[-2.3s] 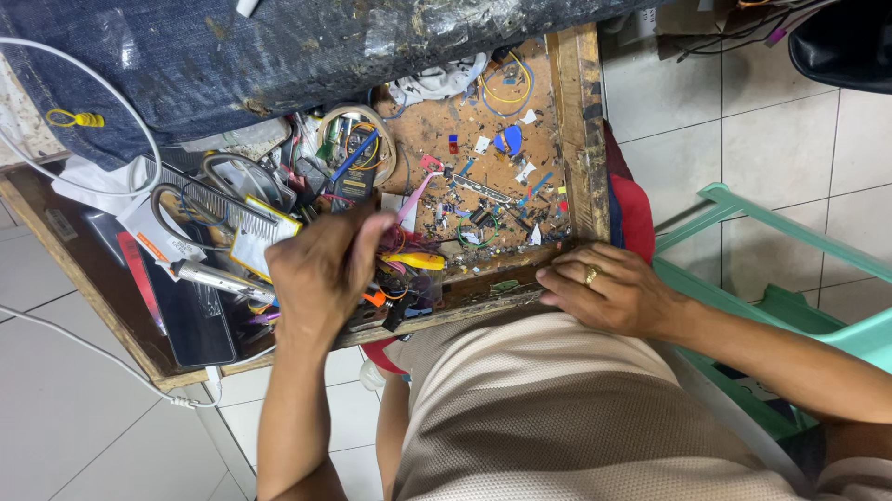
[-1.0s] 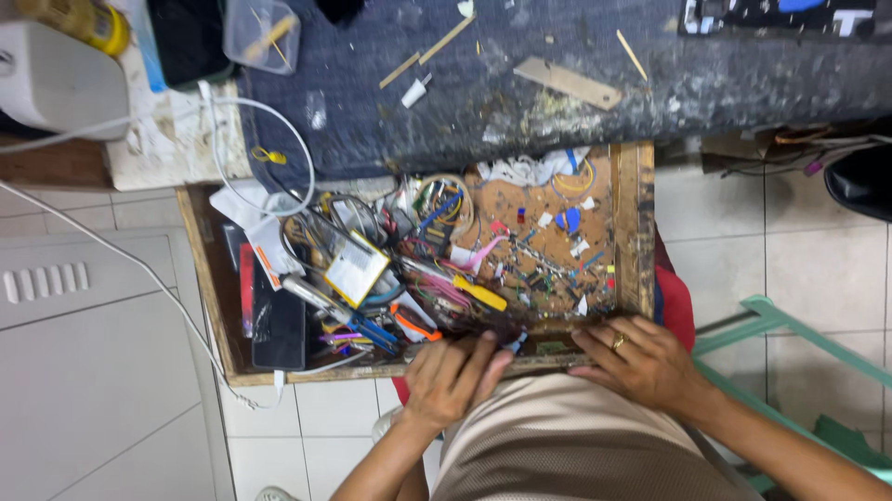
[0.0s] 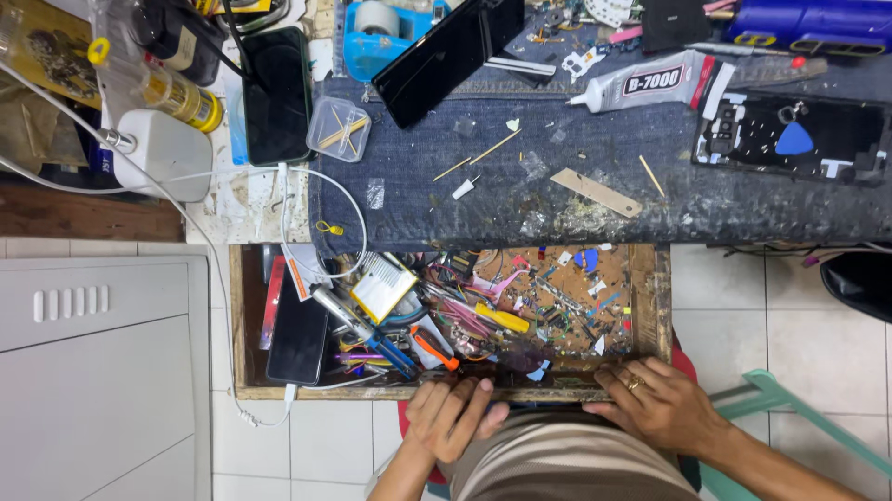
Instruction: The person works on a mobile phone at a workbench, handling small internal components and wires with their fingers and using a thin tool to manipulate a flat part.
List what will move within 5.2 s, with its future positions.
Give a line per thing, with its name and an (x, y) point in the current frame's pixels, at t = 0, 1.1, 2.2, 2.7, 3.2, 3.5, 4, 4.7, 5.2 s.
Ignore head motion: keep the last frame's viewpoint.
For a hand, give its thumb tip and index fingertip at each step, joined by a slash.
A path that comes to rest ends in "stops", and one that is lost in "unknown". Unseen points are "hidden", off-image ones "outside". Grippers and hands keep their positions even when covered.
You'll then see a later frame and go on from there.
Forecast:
black phone with its back removed: (432, 63) (446, 50) (595, 236) (595, 235) (599, 236) (588, 228) (563, 215) stops
short wooden toothpick: (651, 175) (651, 175) (651, 175) (651, 175) (661, 158) (645, 138) (569, 194) stops
left hand: (504, 398)/(483, 380) (420, 83)/(387, 66) (559, 245)/(544, 218) (564, 241)/(553, 221) (567, 251)/(555, 231) (567, 234)/(553, 212) (566, 219)/(551, 199) stops
right hand: (590, 412)/(602, 373) (505, 39)/outside (665, 231)/(682, 212) (717, 165)/(710, 150) (676, 176)/(688, 168) (641, 157)/(635, 129) (581, 192)/(581, 180) stops

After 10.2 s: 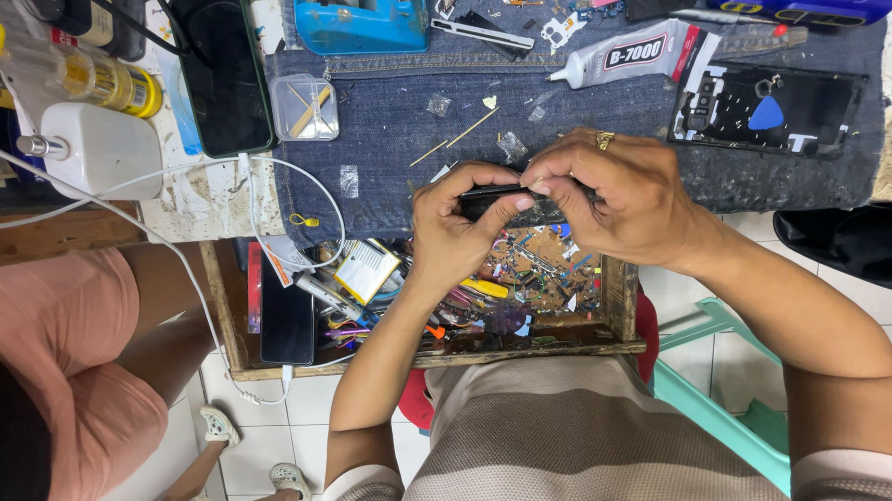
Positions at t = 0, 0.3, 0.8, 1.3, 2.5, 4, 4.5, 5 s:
black phone with its back removed: (524, 192) (525, 193) (526, 193) (528, 193) (546, 254) (512, 199) stops
short wooden toothpick: (527, 186) (528, 187) (528, 188) (531, 188) hidden (598, 114) stops
left hand: (528, 198)/(514, 178) (528, 198)/(514, 180) (530, 197)/(517, 178) (529, 202)/(517, 181) (513, 290)/(489, 277) (517, 206)/(506, 187) stops
right hand: (537, 180)/(538, 174) (542, 176)/(544, 173) (537, 178)/(540, 172) (542, 179)/(544, 173) (513, 139)/(503, 128) (528, 200)/(532, 151) (526, 197)/(533, 145) (532, 200)/(538, 144)

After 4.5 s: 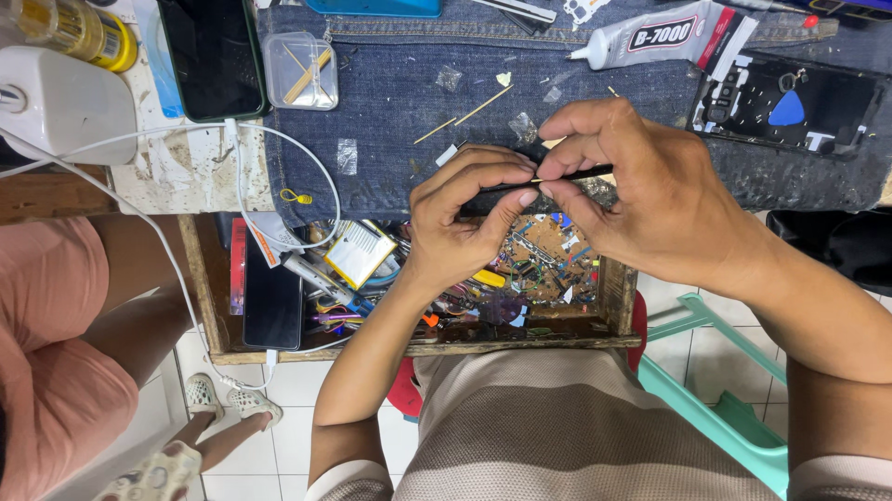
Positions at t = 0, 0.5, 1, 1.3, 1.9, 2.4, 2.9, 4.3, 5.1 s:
black phone with its back removed: (532, 186) (534, 184) (533, 184) (533, 184) (557, 171) (556, 168) (570, 189) (528, 241) (527, 239)
tiny wooden sliver: (537, 181) (537, 178) (536, 180) (534, 180) (534, 169) (530, 164) hidden hidden (524, 206)
left hand: (534, 194)/(525, 171) (533, 194)/(524, 171) (534, 194)/(525, 171) (535, 193)/(526, 170) (530, 184)/(521, 162) (526, 183)/(517, 152) (469, 240)/(481, 123) (360, 287)/(519, 202) (366, 259)/(513, 195)
right hand: (546, 184)/(563, 126) (552, 187)/(567, 126) (550, 186)/(569, 127) (548, 185)/(566, 129) (571, 174)/(590, 102) (570, 180)/(583, 113) (600, 197)/(608, 174) (555, 254)/(563, 233) (552, 259)/(562, 235)

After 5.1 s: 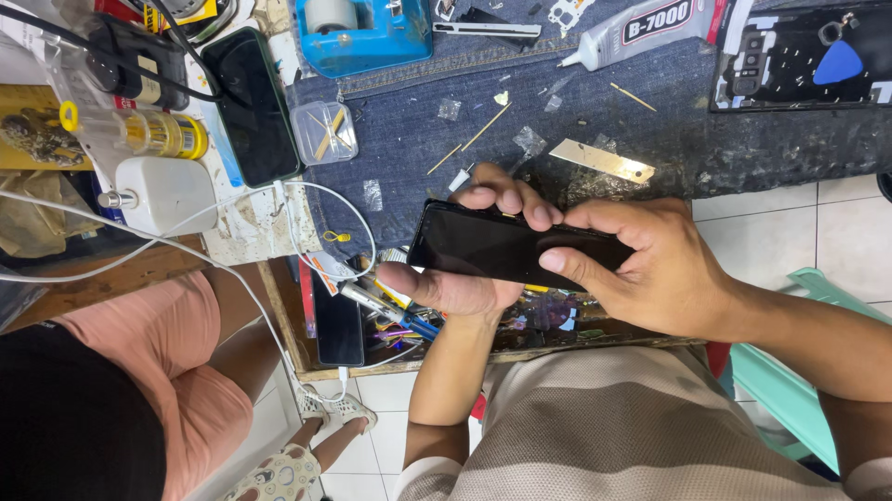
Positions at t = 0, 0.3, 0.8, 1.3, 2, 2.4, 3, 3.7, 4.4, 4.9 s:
black phone with its back removed: (516, 246) (516, 254) (512, 210) (530, 210) (528, 216) (528, 217) (506, 192) (493, 188) (517, 190) (471, 194)
metal cutter blade: (602, 160) (602, 160) (602, 160) (602, 160) (602, 160) (602, 160) (602, 160) (602, 160) (602, 160) (585, 154)
tiny wooden sliver: (509, 216) (511, 238) (524, 228) (537, 228) hidden hidden hidden hidden hidden hidden
left hand: (368, 281)/(484, 211) (392, 259)/(480, 216) (468, 231)/(442, 148) (507, 236)/(454, 184) (529, 250)/(464, 195) (531, 246)/(464, 196) (506, 208)/(453, 174) (509, 194)/(453, 160) (529, 196)/(451, 184) (522, 206)/(416, 159)
right hand: (549, 262)/(560, 236) (550, 277)/(563, 245) (567, 236)/(577, 214) (565, 237)/(552, 215) (562, 238)/(560, 230) (558, 239)/(557, 229) (570, 227)/(539, 206) (556, 218)/(545, 194) (560, 192)/(552, 152) (597, 169)/(606, 148)

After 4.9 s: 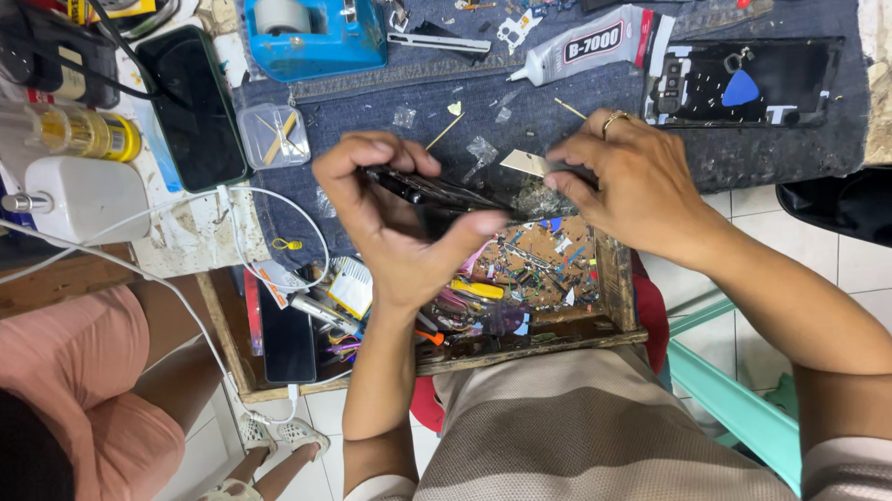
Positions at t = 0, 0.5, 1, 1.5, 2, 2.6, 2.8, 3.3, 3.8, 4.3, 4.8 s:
black phone with its back removed: (439, 199) (451, 164) (452, 159) (456, 159) (460, 160) (455, 159) (458, 158) (464, 155) (462, 154) (454, 156) (476, 162)
metal cutter blade: (541, 167) (519, 185) (481, 197) (484, 200) (483, 205) (482, 198) (484, 199) (485, 205) (495, 206) (545, 136) (579, 126)
left hand: (488, 210)/(385, 164) (520, 175)/(448, 98) (522, 172)/(454, 94) (523, 177)/(460, 98) (529, 183)/(466, 101) (528, 177)/(460, 98) (532, 178)/(461, 95) (531, 185)/(476, 104) (536, 187)/(474, 96) (526, 173)/(459, 94) (543, 175)/(474, 98)
right hand: (553, 181)/(560, 161) (556, 165)/(552, 154) (518, 172)/(499, 172) (523, 171)/(500, 177) (527, 174)/(504, 180) (523, 171)/(510, 174) (525, 172)/(511, 174) (530, 174)/(514, 180) (530, 178)/(514, 186) (572, 136)/(576, 121) (537, 200)/(542, 179)

